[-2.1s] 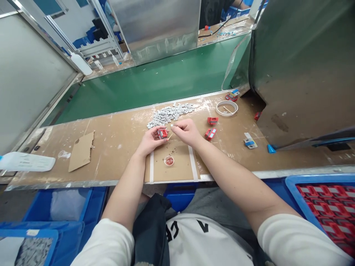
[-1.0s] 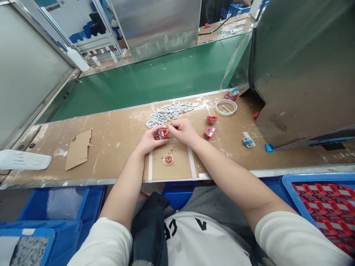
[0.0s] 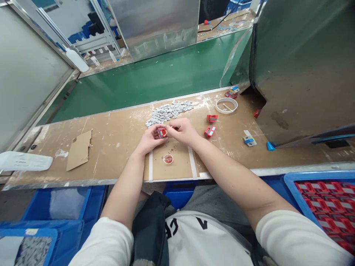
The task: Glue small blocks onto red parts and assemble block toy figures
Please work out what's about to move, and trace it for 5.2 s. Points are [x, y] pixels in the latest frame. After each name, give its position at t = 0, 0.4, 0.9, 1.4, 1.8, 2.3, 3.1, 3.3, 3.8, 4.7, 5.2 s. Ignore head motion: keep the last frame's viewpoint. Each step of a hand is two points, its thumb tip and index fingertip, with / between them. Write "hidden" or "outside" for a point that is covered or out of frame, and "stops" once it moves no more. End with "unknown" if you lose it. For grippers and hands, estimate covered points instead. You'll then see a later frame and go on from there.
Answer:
red toy body with light blue windows: [163, 133] [162, 132] [162, 133] [163, 133] [163, 134] [163, 133] [155, 127] [156, 127] [158, 126] [156, 129] [155, 133]
blue, yellow and gray toy head piece: [250, 140] [250, 140] [250, 140] [250, 140] [250, 140] [250, 140] [250, 140] [250, 140] [245, 137] [159, 124] [156, 127]
thin glue applicator stick: [169, 130] [167, 153] [168, 135] [170, 128] [170, 127] [170, 127] [168, 157] stops
left hand: [169, 140]/[165, 128] [169, 139]/[165, 127] [169, 140]/[166, 128] [170, 140]/[167, 129] [170, 141]/[167, 129] [169, 140]/[167, 128] [165, 131]/[160, 123] [165, 131]/[161, 123] [167, 131]/[162, 121] [164, 132]/[159, 120] [148, 119]/[157, 134]
right hand: [168, 129]/[178, 133] [169, 154]/[177, 151] [171, 128]/[181, 130] [168, 127]/[178, 131] [169, 128]/[178, 131] [169, 125]/[179, 130] [162, 156]/[176, 155] [166, 136]/[178, 140] [244, 139]/[240, 134] [166, 126]/[163, 119] [165, 131]/[154, 124]

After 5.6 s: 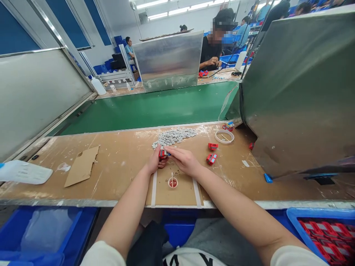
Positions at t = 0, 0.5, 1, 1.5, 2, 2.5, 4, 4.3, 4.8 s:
red toy body with light blue windows: [163, 154] [164, 155] [164, 146] [169, 153] [167, 158] [167, 164] [170, 166] stops
blue, yellow and gray toy head piece: [166, 151] [166, 147] [166, 143] [170, 146] [169, 151] [169, 157] [171, 158] stops
left hand: [160, 142]/[162, 158] [163, 142]/[165, 157] [166, 149]/[167, 139] [169, 155]/[167, 142] [172, 161]/[165, 152] [170, 169]/[166, 161] [173, 171]/[169, 163] stops
right hand: [171, 157]/[162, 151] [171, 157]/[161, 151] [168, 155]/[167, 138] [173, 156]/[169, 139] [171, 161]/[164, 145] [169, 169]/[175, 163] [171, 169]/[178, 164] stops

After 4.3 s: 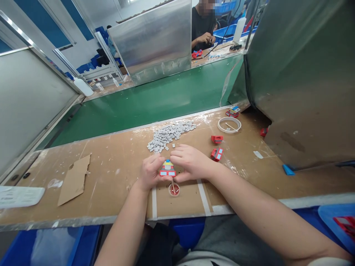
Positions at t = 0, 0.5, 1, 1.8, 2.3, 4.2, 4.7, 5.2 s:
red toy body with light blue windows: [168, 173] [167, 172] [167, 172] [166, 159] [166, 155] [170, 143] [170, 145] [170, 147]
blue, yellow and gray toy head piece: [168, 164] [168, 164] [168, 163] [165, 151] [167, 150] [175, 139] [174, 141] [173, 142]
left hand: [172, 181]/[166, 166] [173, 179]/[167, 165] [173, 179]/[167, 165] [171, 163]/[165, 151] [172, 161]/[167, 145] unknown
right hand: [169, 176]/[177, 168] [171, 174]/[177, 168] [170, 174]/[176, 167] [169, 162]/[166, 152] [169, 159]/[164, 148] [165, 157]/[168, 130] unknown

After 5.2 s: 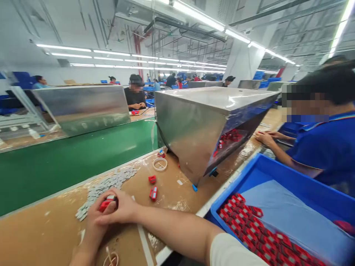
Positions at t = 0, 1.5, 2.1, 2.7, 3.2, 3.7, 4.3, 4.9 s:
red toy body with light blue windows: [108, 205] [78, 213] [111, 187] [108, 188] [113, 199] [113, 204] stops
blue, yellow and gray toy head piece: [112, 198] [82, 206] [105, 185] [103, 185] [111, 192] [112, 196] stops
left hand: [117, 198]/[114, 196] [61, 215]/[87, 202] [116, 196]/[99, 181] [109, 195]/[98, 183] [115, 204]/[113, 184] [115, 210]/[110, 194] stops
right hand: [93, 229]/[104, 201] [105, 206]/[105, 203] [101, 196]/[114, 190] [103, 194]/[113, 189] [118, 202]/[112, 189] [120, 204]/[112, 194] stops

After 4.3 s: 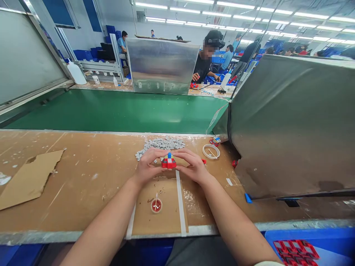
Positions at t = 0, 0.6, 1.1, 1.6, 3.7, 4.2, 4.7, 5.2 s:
red toy body with light blue windows: [169, 163] [169, 164] [169, 163] [169, 160] hidden hidden outside [165, 172]
blue, yellow and gray toy head piece: [170, 157] [169, 156] [169, 156] [169, 154] hidden hidden outside [167, 164]
right hand: [174, 167]/[170, 155] [174, 167]/[170, 155] [174, 167]/[170, 155] [174, 165]/[171, 149] [168, 158]/[161, 157] [165, 160]/[160, 158] [165, 162]/[158, 161] [173, 175]/[165, 175]

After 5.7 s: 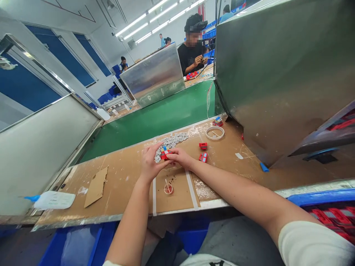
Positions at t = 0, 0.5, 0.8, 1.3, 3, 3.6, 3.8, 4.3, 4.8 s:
red toy body with light blue windows: [165, 155] [178, 131] [188, 120] [198, 116] [183, 108] [186, 106] stops
blue, yellow and gray toy head piece: [165, 149] [182, 128] [188, 116] [197, 111] [184, 104] stops
red toy body with light blue windows: [203, 157] [203, 157] [203, 157] [203, 157] [203, 157] [207, 159] [195, 160] [158, 155] [163, 161]
left hand: [171, 158]/[163, 144] [161, 149]/[163, 146] [169, 152]/[171, 152] [174, 152]/[173, 155] [177, 154]/[173, 159] [173, 152]/[175, 155] [175, 157]/[178, 154] [164, 154]/[159, 153] [170, 163]/[168, 158]
right hand: [166, 155]/[164, 159] [166, 136]/[169, 135] [174, 126]/[178, 124] [182, 119]/[188, 118] [169, 107]/[174, 110] [202, 165]/[210, 160] [189, 165]/[192, 159] [165, 181]/[178, 180] [165, 183]/[177, 183]

